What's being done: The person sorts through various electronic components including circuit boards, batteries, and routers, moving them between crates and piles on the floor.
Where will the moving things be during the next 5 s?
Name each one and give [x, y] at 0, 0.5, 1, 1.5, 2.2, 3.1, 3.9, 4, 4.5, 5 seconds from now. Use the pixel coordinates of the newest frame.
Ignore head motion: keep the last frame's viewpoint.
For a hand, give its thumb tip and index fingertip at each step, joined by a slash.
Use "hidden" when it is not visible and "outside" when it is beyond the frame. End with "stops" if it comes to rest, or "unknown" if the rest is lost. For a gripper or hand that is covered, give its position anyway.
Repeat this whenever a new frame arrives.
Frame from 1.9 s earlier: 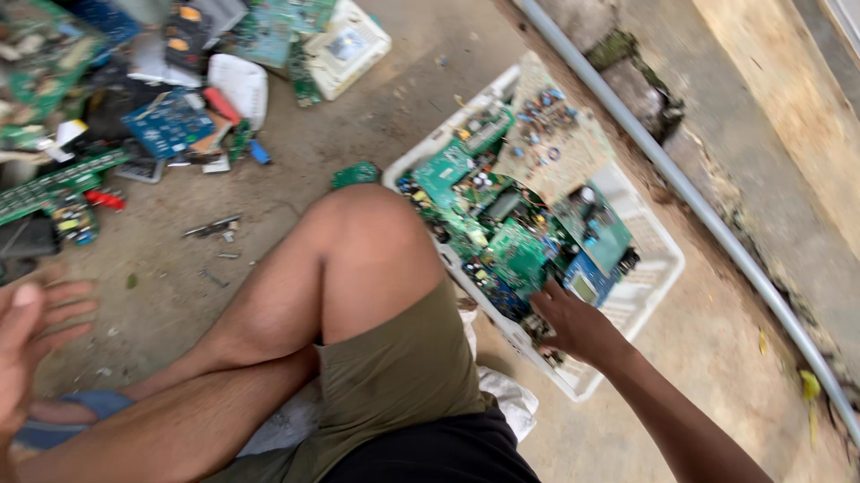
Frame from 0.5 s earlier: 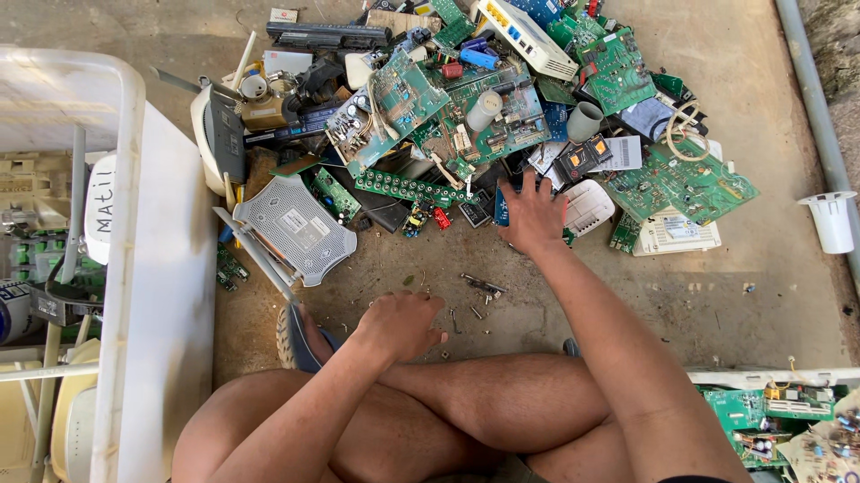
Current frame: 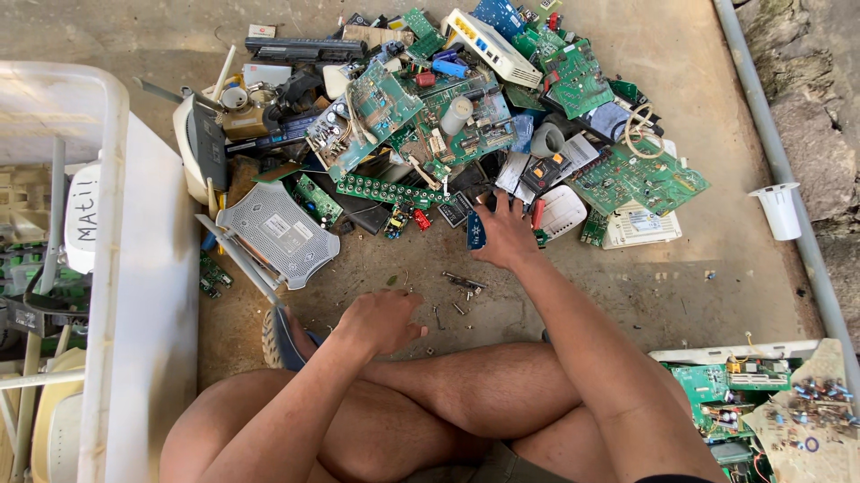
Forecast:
small blue circuit board: [480, 229] [444, 275] [386, 318] [505, 217] [453, 195] stops
flat silver two-cell battery: [516, 176] [480, 210] [441, 253] [441, 253] [425, 272] [413, 309] stops
green circuit board with beige cable: [363, 117] [363, 117] [363, 117] [363, 117] [363, 117] [373, 129] [354, 237] [354, 252] [360, 282] [366, 287]
large green circuit board with grey capacitor: [460, 121] [460, 121] [460, 121] [460, 121] [460, 121] [463, 125] [510, 223] [516, 237] [511, 254] [523, 244]
left hand: [420, 330]/[417, 303] [409, 313]/[399, 288] [373, 277]/[363, 261] [408, 293]/[384, 268] [368, 293]/[368, 274] [376, 171]/[377, 176] [346, 248]/[311, 220] [338, 257]/[317, 227] [336, 286]/[325, 277] [309, 200]/[322, 179]
right hand: [473, 256]/[478, 209] [436, 303]/[443, 255] [369, 352]/[375, 295] [501, 234]/[506, 215] [451, 193]/[456, 178] [466, 139]/[487, 150] [538, 233]/[547, 224] [545, 245]/[556, 236] [533, 257]/[570, 234] [513, 166]/[515, 162]

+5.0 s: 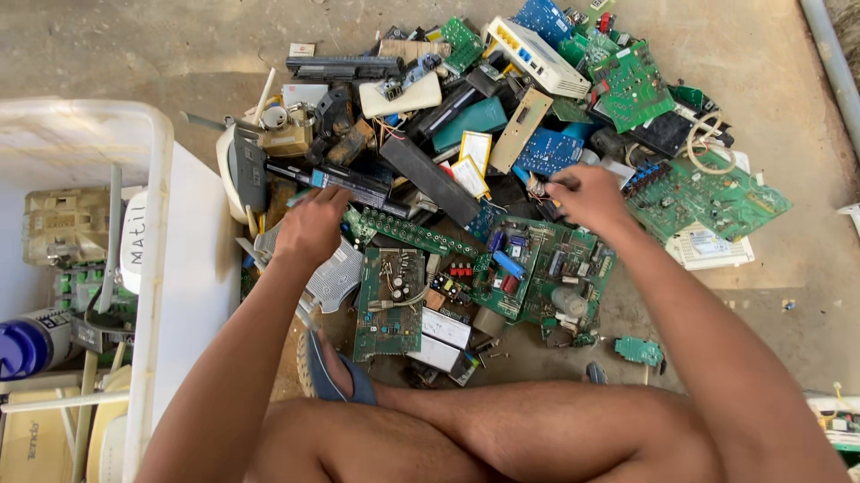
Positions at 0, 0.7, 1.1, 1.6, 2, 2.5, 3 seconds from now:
wide black laptop battery: [430, 180] [426, 172] [478, 189] [526, 268] [523, 267] [505, 263] [465, 278]
slim black laptop battery with blue label: [341, 189] [349, 190] [358, 174] [367, 257] [361, 270] stops
left hand: [338, 220]/[351, 198] [336, 188]/[353, 172] [350, 190]/[356, 144] [383, 245]/[371, 232] [382, 266]/[347, 240] [470, 262]/[463, 241] [478, 285]/[471, 257]
right hand: [550, 184]/[553, 178] [446, 214]/[458, 182] [485, 223]/[479, 227] [557, 264]/[508, 277] [549, 263]/[508, 279] [529, 279]/[500, 257] [455, 333]/[483, 253]

